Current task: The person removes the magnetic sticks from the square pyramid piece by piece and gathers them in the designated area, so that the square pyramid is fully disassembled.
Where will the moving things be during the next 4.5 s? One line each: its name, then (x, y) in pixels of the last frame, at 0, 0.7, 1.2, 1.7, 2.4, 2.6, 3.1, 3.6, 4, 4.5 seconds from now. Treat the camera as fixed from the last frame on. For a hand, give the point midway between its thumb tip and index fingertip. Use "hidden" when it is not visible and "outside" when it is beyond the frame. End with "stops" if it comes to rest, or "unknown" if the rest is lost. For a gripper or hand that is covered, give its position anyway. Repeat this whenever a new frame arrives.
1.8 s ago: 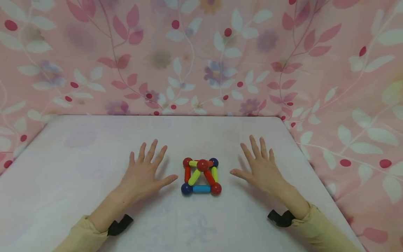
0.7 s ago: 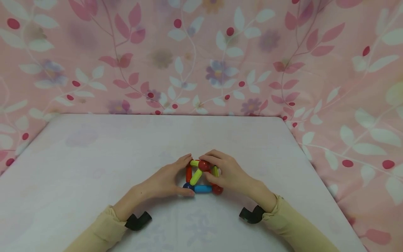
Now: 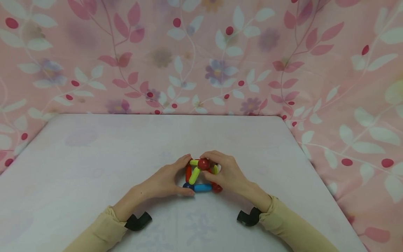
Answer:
red magnetic ball: (203, 164) (206, 164) (214, 162) (222, 160) (224, 157) (226, 155) (228, 152) (234, 142) (238, 136) (240, 132)
red magnetic stick: (212, 179) (212, 179) (216, 177) (219, 175) stops
right hand: (199, 167) (201, 166) (209, 165) (220, 163) (222, 159) (223, 157) (225, 153) (231, 142) (236, 136) (238, 130)

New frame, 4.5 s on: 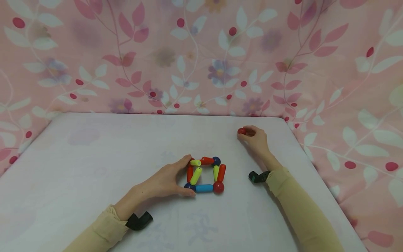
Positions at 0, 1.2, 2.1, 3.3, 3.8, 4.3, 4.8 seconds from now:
right hand: (240, 131) (241, 132) (229, 153) (221, 177) (222, 178) (222, 181) (222, 181)

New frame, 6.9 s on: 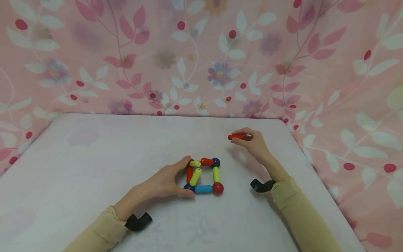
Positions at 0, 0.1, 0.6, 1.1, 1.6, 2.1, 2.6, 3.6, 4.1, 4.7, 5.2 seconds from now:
red magnetic stick: (236, 137) (237, 138) (238, 138) (243, 140) stops
right hand: (231, 137) (232, 137) (239, 138) (245, 140) (247, 142) (247, 142) (248, 142) (250, 132) (222, 145) (209, 164) (206, 164)

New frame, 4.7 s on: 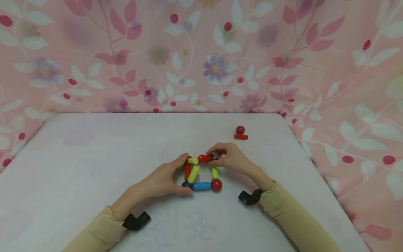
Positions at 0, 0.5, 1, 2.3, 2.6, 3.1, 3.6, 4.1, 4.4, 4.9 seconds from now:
red magnetic stick: (205, 158) (204, 158) (209, 156) (225, 155) (226, 156) (226, 157) (234, 148) (240, 142) stops
right hand: (207, 161) (204, 161) (207, 160) (218, 158) (218, 159) (218, 160) (227, 151) (237, 142) (242, 142) (245, 140)

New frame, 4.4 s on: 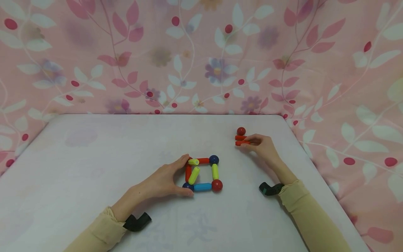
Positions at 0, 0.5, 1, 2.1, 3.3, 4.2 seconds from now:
right hand: (243, 143) (246, 142) (247, 143) (249, 143) (195, 161) (199, 159)

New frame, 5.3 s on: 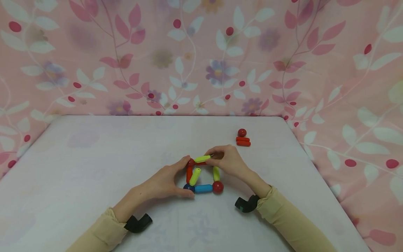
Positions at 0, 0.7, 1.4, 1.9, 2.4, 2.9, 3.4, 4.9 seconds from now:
yellow magnetic stick: (203, 159) (224, 151) (243, 146) stops
right hand: (204, 159) (226, 151) (247, 147) (249, 148) (250, 148) (251, 148) (253, 141) (195, 174)

